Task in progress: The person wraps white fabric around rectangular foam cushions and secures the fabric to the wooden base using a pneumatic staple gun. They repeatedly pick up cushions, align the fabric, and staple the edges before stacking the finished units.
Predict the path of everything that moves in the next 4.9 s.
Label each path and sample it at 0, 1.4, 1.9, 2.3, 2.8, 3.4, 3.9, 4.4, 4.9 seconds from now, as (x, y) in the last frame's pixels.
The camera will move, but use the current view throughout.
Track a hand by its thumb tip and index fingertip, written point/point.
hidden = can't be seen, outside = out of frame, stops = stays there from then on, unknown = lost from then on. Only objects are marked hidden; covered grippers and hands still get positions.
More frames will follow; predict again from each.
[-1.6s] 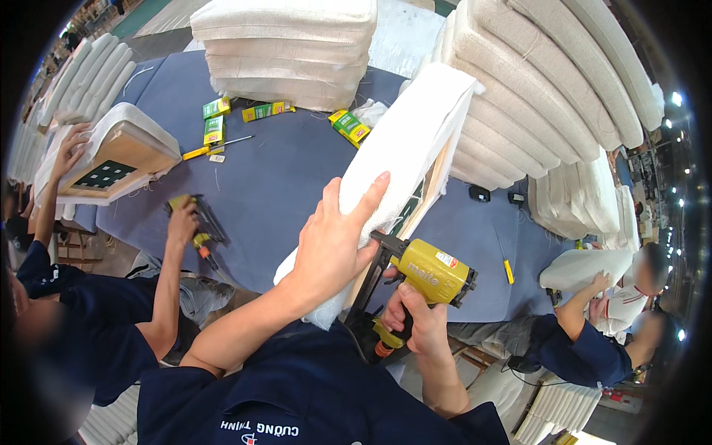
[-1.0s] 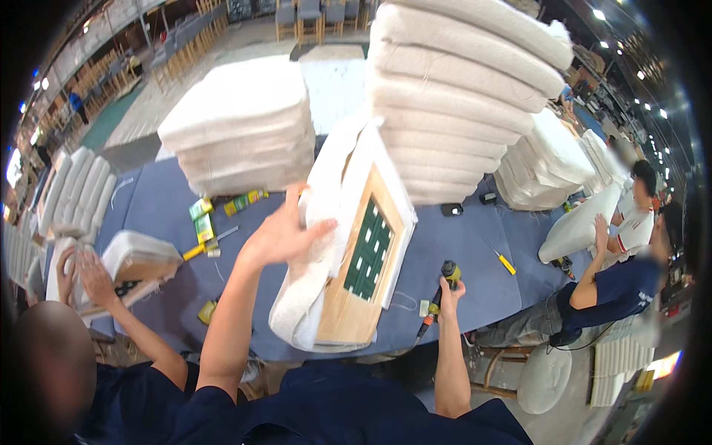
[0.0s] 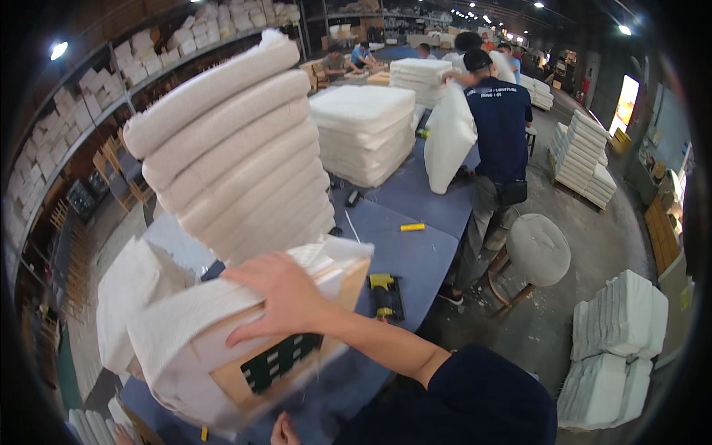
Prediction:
white fabric cushion with wooden base: (254, 334) (266, 310) (276, 318) (278, 323) (280, 336) (298, 340) (280, 321) (275, 304) (275, 299)
left hand: (300, 416)/(288, 403) (310, 288)/(315, 264) (306, 313)/(310, 282) (317, 307)/(320, 281) (336, 356)/(339, 338) (323, 354)/(311, 307) (298, 324)/(314, 284) (287, 305)/(308, 272) (286, 295)/(307, 262)
right hand: (237, 332)/(230, 279) (329, 272)/(325, 268) (320, 310)/(319, 316) (327, 291)/(323, 310) (336, 309)/(325, 330) (328, 327)/(342, 342) (336, 296)/(329, 317) (313, 294)/(312, 314) (304, 288)/(306, 306)

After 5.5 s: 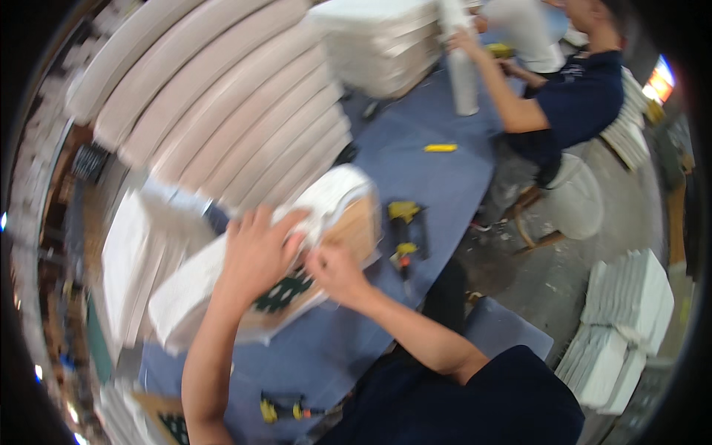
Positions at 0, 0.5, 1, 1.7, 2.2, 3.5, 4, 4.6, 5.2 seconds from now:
white fabric cushion with wooden base: (270, 265) (271, 267) (265, 262) (267, 259) (256, 271) (217, 279) (339, 291) stops
yellow pneumatic staple gun: (405, 230) (400, 227) (417, 229) (347, 257) (402, 225) (421, 212) stops
left hand: (298, 238)/(304, 213) (299, 255)/(302, 228) (292, 233)/(291, 207) (294, 233)/(300, 206) (278, 253)/(262, 219) (214, 384)/(173, 385) (397, 375)/(399, 365) (419, 375)/(409, 357) (414, 345)/(408, 341)
right hand: (306, 256)/(312, 263) (386, 232)/(400, 213) (403, 240)/(405, 231) (345, 275)/(337, 239) (390, 219)/(406, 207) (384, 266)/(384, 230) (499, 380)/(517, 375) (496, 380)/(515, 376) (494, 383)/(514, 376)

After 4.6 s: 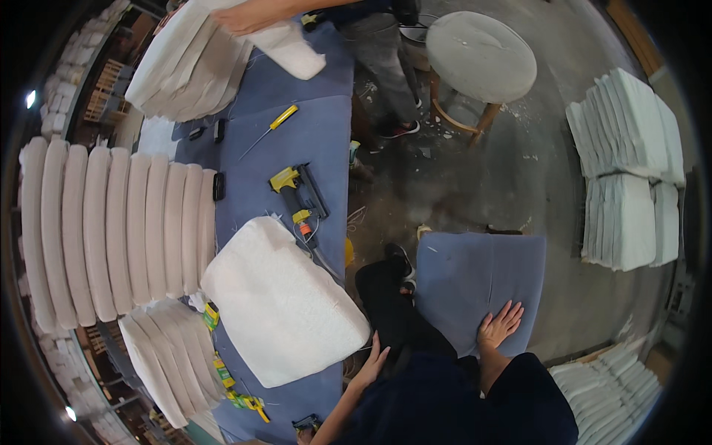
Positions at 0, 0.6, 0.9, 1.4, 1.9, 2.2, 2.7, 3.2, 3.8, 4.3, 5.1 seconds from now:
white fabric cushion with wooden base: (281, 303) (281, 303) (281, 303) (281, 303) (281, 303) (281, 303) (281, 303) (281, 303) (276, 333) (281, 329) (281, 329)
stool with square blue padded seat: (481, 291) (481, 291) (481, 291) (481, 291) (481, 295) (490, 268) (497, 237) (497, 237) hidden hidden (472, 214)
left hand: (388, 348)/(376, 331) (374, 318)/(375, 312) (368, 325)/(370, 318) (360, 357)/(366, 352) (355, 361)/(362, 357) (312, 381)/(318, 371) (267, 371)/(259, 370) (257, 367)/(265, 369) (322, 398)/(340, 395) (349, 375)/(361, 364) (346, 397)/(334, 405)
right hand: (493, 311)/(514, 299) (499, 308)/(518, 294) (495, 305)/(515, 289) (440, 264)/(456, 234) (444, 259)/(466, 234) (474, 246)/(494, 233) (412, 313)/(418, 315) (327, 272)/(341, 265) (260, 268)/(266, 265) (305, 200)/(285, 184) (443, 243)/(449, 236)

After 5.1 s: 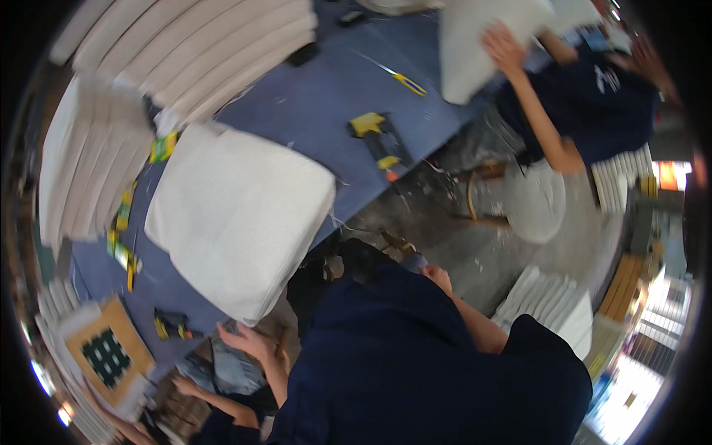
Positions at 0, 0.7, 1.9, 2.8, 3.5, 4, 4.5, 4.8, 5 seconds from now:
stool with square blue padded seat: (414, 265) (382, 310) (387, 300) (389, 305) (388, 312) (391, 316) (391, 326) stops
left hand: (237, 320)/(219, 319) (266, 314)/(271, 305) (265, 350)/(268, 349) (263, 340)/(267, 324) (265, 357)/(265, 346) (300, 374)/(300, 369) (264, 364)/(266, 362) (278, 388)/(284, 387) (275, 370)/(282, 369)
right hand: (417, 275)/(422, 274) (396, 307)/(394, 326) (405, 308)/(398, 320) (407, 307)/(399, 317) (406, 310)/(397, 319) (404, 316)/(396, 320) (360, 408)/(356, 412) (369, 400)/(366, 402) (364, 380)/(358, 372)

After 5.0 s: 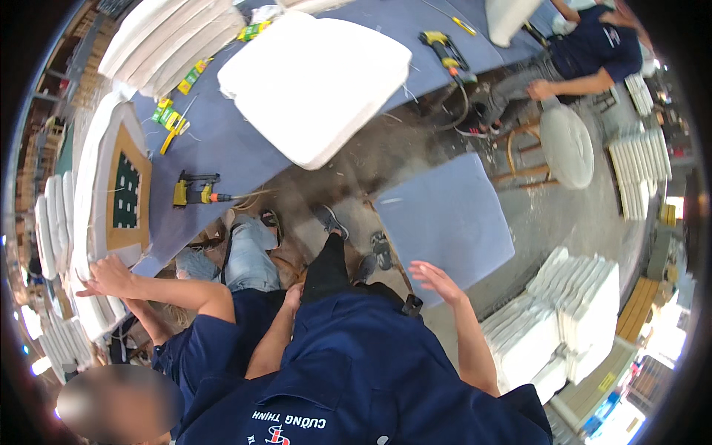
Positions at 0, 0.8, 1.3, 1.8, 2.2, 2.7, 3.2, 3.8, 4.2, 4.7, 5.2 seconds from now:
white fabric cushion with wooden base: (314, 85) (314, 85) (314, 85) (314, 85) (307, 86) (306, 86) (324, 108) (301, 95) (301, 101) (301, 100) (309, 98)
stool with square blue padded seat: (445, 226) (446, 216) (463, 193) (480, 170) stops
left hand: (303, 281)/(311, 283) (283, 250)/(288, 249) (343, 240)/(344, 237) (342, 201)/(356, 191) (286, 139)/(266, 148) (284, 147)/(276, 158) (383, 168)/(362, 175) (384, 95)/(376, 74) (402, 101)/(397, 77) (400, 111)/(398, 85) (400, 115)/(400, 90)
right hand: (419, 269)/(410, 267) (437, 184)/(430, 208) (445, 133)/(449, 152) (395, 56)/(399, 67) (410, 71)/(408, 77) (425, 96)/(418, 100) (389, 92)/(391, 66) (392, 100)/(386, 84) (396, 101)/(389, 110) (391, 101)/(387, 112) (392, 106)/(385, 114)

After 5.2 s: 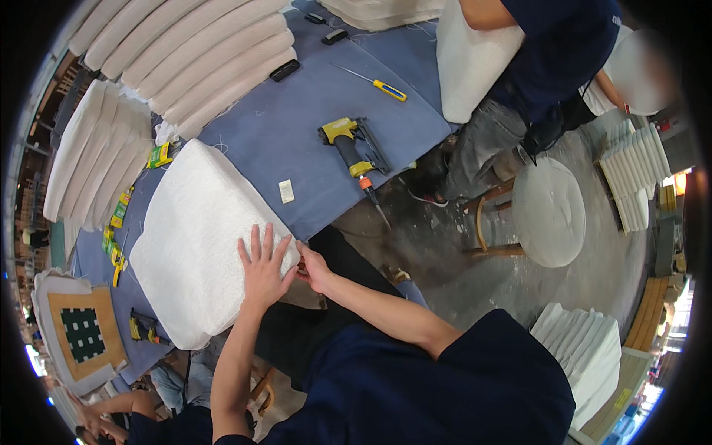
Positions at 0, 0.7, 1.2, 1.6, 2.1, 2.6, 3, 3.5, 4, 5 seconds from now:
white fabric cushion with wooden base: (208, 245) (205, 247) (203, 244) (206, 239) (206, 242) (201, 237) (198, 233) (202, 247) (205, 252) (133, 277)
left hand: (294, 267)/(289, 236) (293, 267)/(287, 238) (289, 265)/(289, 251) (296, 257)/(294, 248) (292, 267)/(289, 258) (284, 280)/(282, 269) (284, 282)/(282, 269) (286, 289)/(283, 259) (291, 292)/(287, 269) (115, 415)/(79, 375)
right hand: (297, 241)/(291, 251) (295, 238)/(283, 251) (295, 238)/(284, 249) (292, 238)/(284, 248) (495, 210)/(494, 204) (570, 81)/(581, 79) (541, 11)/outside (327, 247)/(321, 253) (297, 263)/(288, 261) (118, 383)/(114, 366)

